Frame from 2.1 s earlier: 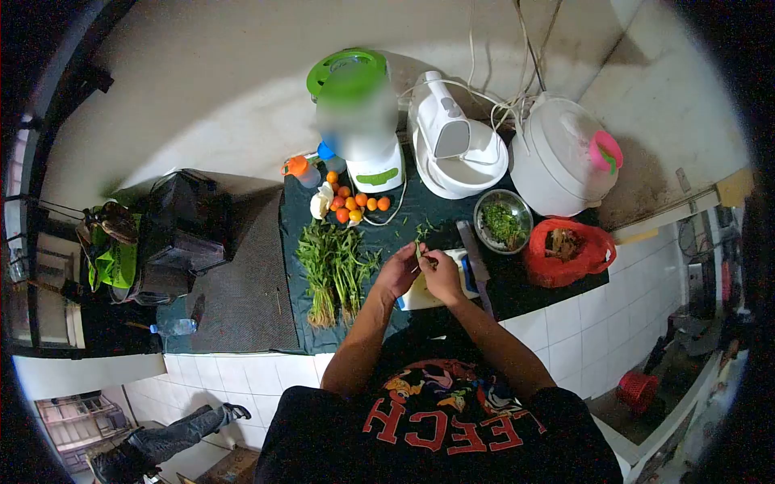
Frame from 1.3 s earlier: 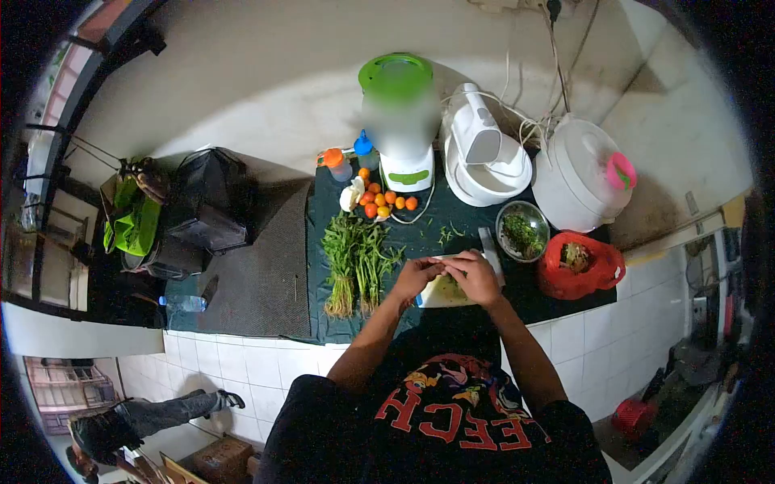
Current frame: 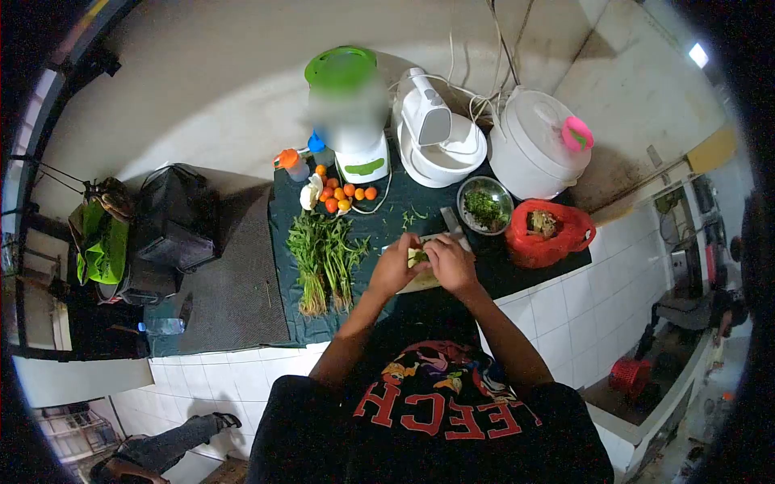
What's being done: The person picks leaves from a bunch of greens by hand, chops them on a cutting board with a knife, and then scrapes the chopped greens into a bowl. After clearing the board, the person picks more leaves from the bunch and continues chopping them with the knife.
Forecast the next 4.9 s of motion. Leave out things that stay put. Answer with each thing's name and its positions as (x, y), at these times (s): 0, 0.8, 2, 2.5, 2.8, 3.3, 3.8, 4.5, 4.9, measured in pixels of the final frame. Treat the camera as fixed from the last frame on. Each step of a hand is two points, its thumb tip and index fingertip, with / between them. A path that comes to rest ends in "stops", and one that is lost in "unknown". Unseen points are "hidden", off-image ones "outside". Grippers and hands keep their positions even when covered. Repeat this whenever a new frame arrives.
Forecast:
small bundle of green sprigs: (419, 255) (424, 248) (420, 243) (418, 250) (420, 255) (422, 262) (421, 265) (424, 270) (407, 276)
left hand: (428, 260)/(417, 238) (412, 254)/(415, 241) (412, 237)/(421, 229) (412, 242)/(418, 244) (415, 249)/(420, 252) (428, 266)/(427, 252) (418, 264)/(421, 260) (425, 276)/(426, 262) (406, 278)/(408, 273)
right hand: (430, 250)/(430, 245) (434, 239)/(434, 237) (422, 251)/(425, 247) (420, 251)/(420, 240) (422, 259)/(425, 250) (428, 260)/(431, 258) (429, 261)/(427, 256) (428, 268)/(429, 266) (469, 279)/(477, 264)

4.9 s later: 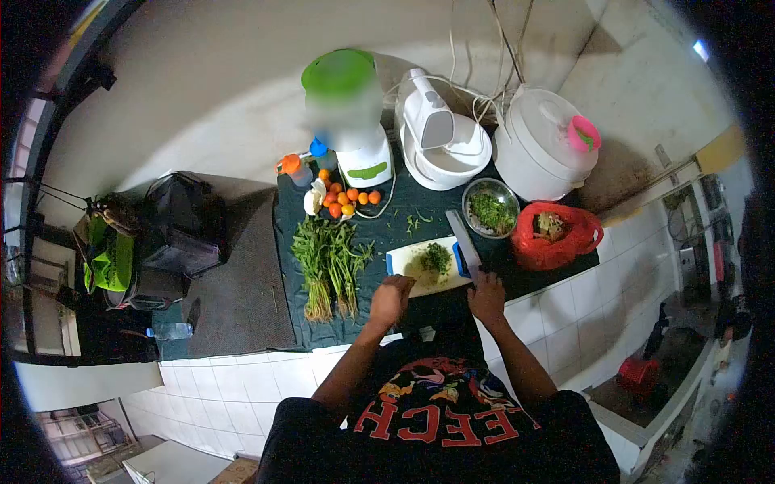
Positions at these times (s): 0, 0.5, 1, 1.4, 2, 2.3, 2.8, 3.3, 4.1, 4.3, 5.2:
kitchen knife with purple handle: (466, 248) (472, 268) (434, 288) (434, 284) (428, 275) (429, 279) (426, 272) (422, 274) (418, 263) (419, 270) (425, 265)
small bundle of green sprigs: (412, 283) (413, 266) stops
left hand: (410, 285)/(412, 279) (411, 266)/(411, 263) (413, 268)/(411, 265) (412, 269)/(410, 264) (411, 268)/(409, 264) stops
right hand: (475, 285)/(483, 269) (468, 284)/(480, 274) (438, 322)/(445, 311) (433, 314)/(438, 302) (431, 306)/(438, 295) (433, 309)/(438, 300) (428, 304)/(431, 286) (427, 303)/(430, 282) (424, 293)/(427, 272) (425, 303)/(429, 283) (426, 288)/(430, 271)

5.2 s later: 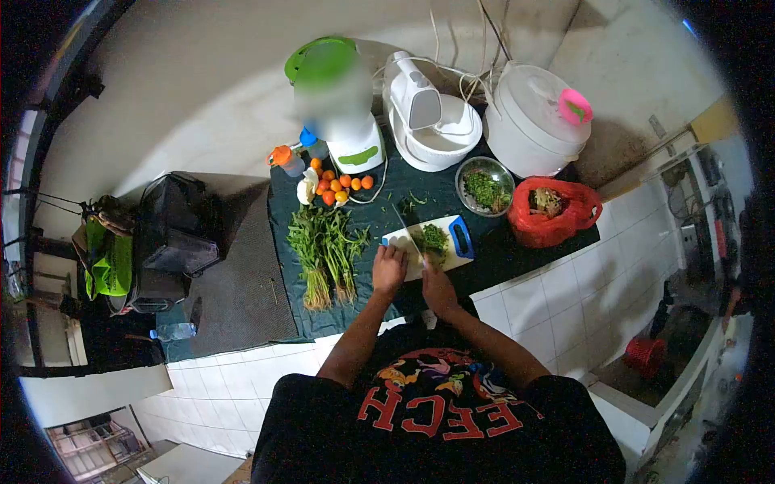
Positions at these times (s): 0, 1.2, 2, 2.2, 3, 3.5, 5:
kitchen knife with purple handle: (414, 240) (409, 244) (408, 248) (406, 246) (420, 240) (434, 237) (460, 227)
left hand: (406, 254)/(402, 251) (407, 251)/(406, 247) (405, 252)/(402, 249) (405, 254)/(403, 249) (399, 247)/(401, 244) (398, 209)/(399, 205) (396, 215)/(395, 208)
right hand: (424, 270)/(427, 253) (421, 272)/(423, 254) (424, 283)/(426, 264) (421, 278)/(423, 260) (433, 273)/(436, 256) (458, 276)/(457, 262) (420, 199)/(422, 195)

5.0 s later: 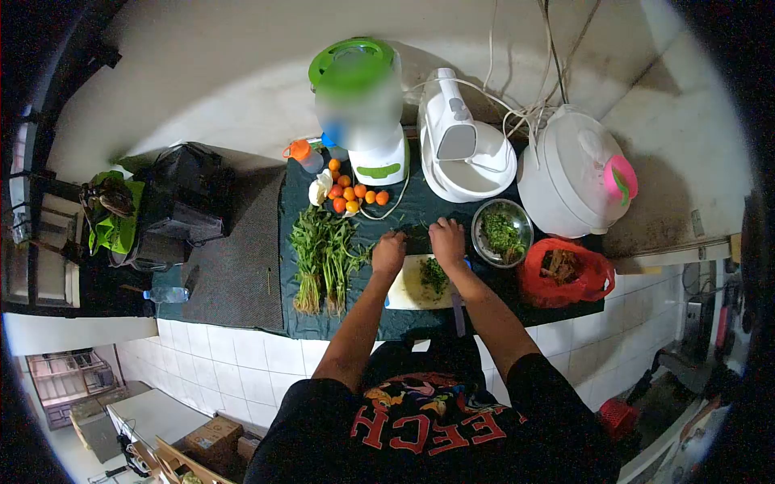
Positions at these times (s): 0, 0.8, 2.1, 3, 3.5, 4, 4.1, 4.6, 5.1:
few loose green leaves and stems: hidden (418, 257) (417, 306) (431, 327) (430, 309) (435, 304) (439, 303) (447, 301) (447, 293)
left hand: (403, 242)/(403, 234) (413, 252)/(416, 252) (417, 301)/(419, 299) (426, 322)/(426, 316) (410, 308)/(411, 302) (432, 306)/(428, 290) (434, 302)/(433, 290) (441, 298)/(437, 287) (442, 282)/(444, 275)
right hand: (432, 230)/(435, 227) (420, 259)/(424, 254) (428, 308)/(421, 297) (438, 329)/(437, 321) (443, 306)/(443, 300) (445, 304)/(446, 298) (448, 305)/(448, 299) (458, 298)/(460, 292) (451, 285)/(452, 279)

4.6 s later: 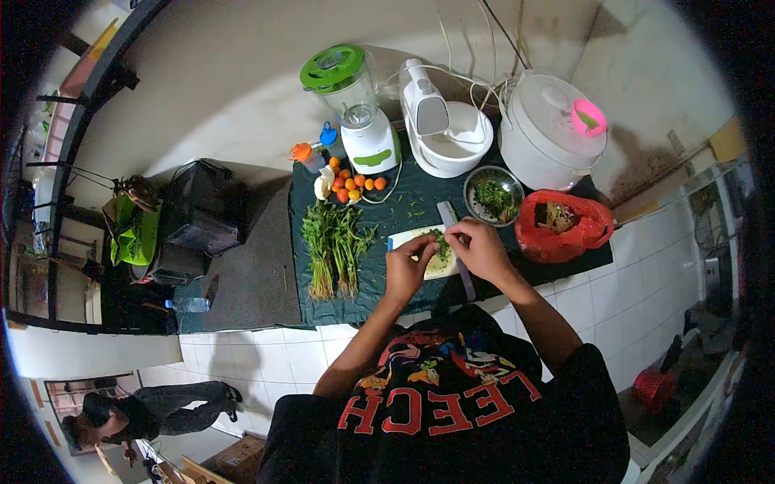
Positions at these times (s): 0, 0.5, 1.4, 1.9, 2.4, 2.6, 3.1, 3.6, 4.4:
kitchen knife with purple handle: (457, 244) (457, 244) (456, 240) (444, 264) (441, 262) (438, 273) (435, 274) (432, 265) (426, 266)
few loose green leaves and stems: (440, 240) (436, 230) (419, 256) (400, 250) (420, 247) stops
left hand: (435, 243)/(432, 235) (431, 222)/(433, 218) (417, 250)/(418, 252) (400, 248)/(398, 245) (420, 252)/(420, 247) (416, 249)/(415, 244) stops
right hand: (449, 236)/(451, 232) (440, 225)/(442, 222) (459, 276)/(474, 260) (454, 283)/(462, 283) (451, 286)/(458, 289) (447, 295)/(456, 292) (443, 296)/(450, 300) (441, 287)/(448, 290) (434, 288)/(441, 292)

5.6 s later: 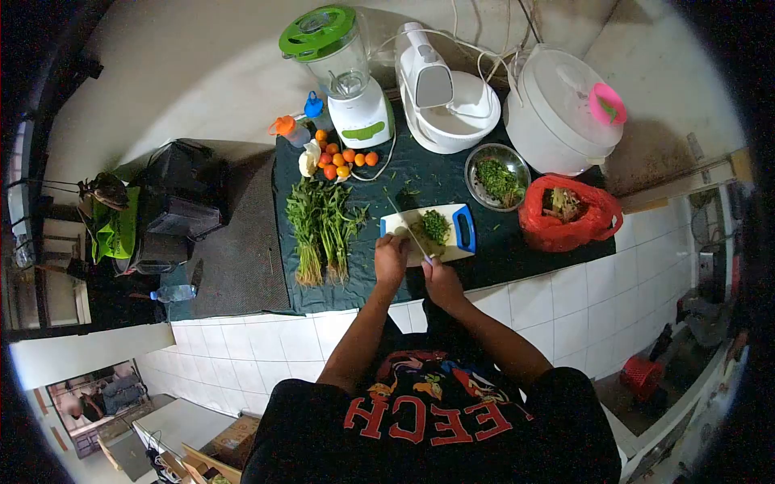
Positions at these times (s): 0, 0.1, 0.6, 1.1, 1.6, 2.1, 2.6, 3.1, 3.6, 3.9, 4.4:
kitchen knife with purple handle: (412, 234) (413, 235) (411, 237) (423, 239) (432, 247) (443, 244) (441, 261) (445, 238) (455, 233) (457, 231) (488, 219)
white and blue cutting board: (427, 236) (427, 236) (427, 236) (427, 236) (427, 236) (427, 236) (428, 236) (427, 237) (427, 239) (429, 236) (454, 209)
pile of chopped greens: (434, 226) (434, 226) (434, 226) (434, 226) (434, 226) (434, 226) (434, 226) (434, 226) (435, 227) (439, 228) (468, 199)
left hand: (406, 241)/(405, 233) (404, 241)/(403, 234) (403, 240)/(401, 237) (410, 240)/(408, 235) (420, 266)/(437, 242) (423, 256)/(442, 234) (388, 240)/(392, 230) (383, 241)/(379, 238) (383, 235)/(381, 226) (388, 232)/(386, 217) (416, 172)/(415, 167)
right hand: (424, 261)/(431, 258) (425, 263)/(432, 262) (424, 263)/(432, 266) (435, 265)/(442, 267) (458, 272)/(465, 264) (471, 263)/(476, 253) (475, 276)/(488, 268) (475, 252)/(476, 234) (469, 252)/(472, 247) (473, 257)/(476, 252) (509, 248)/(519, 257)

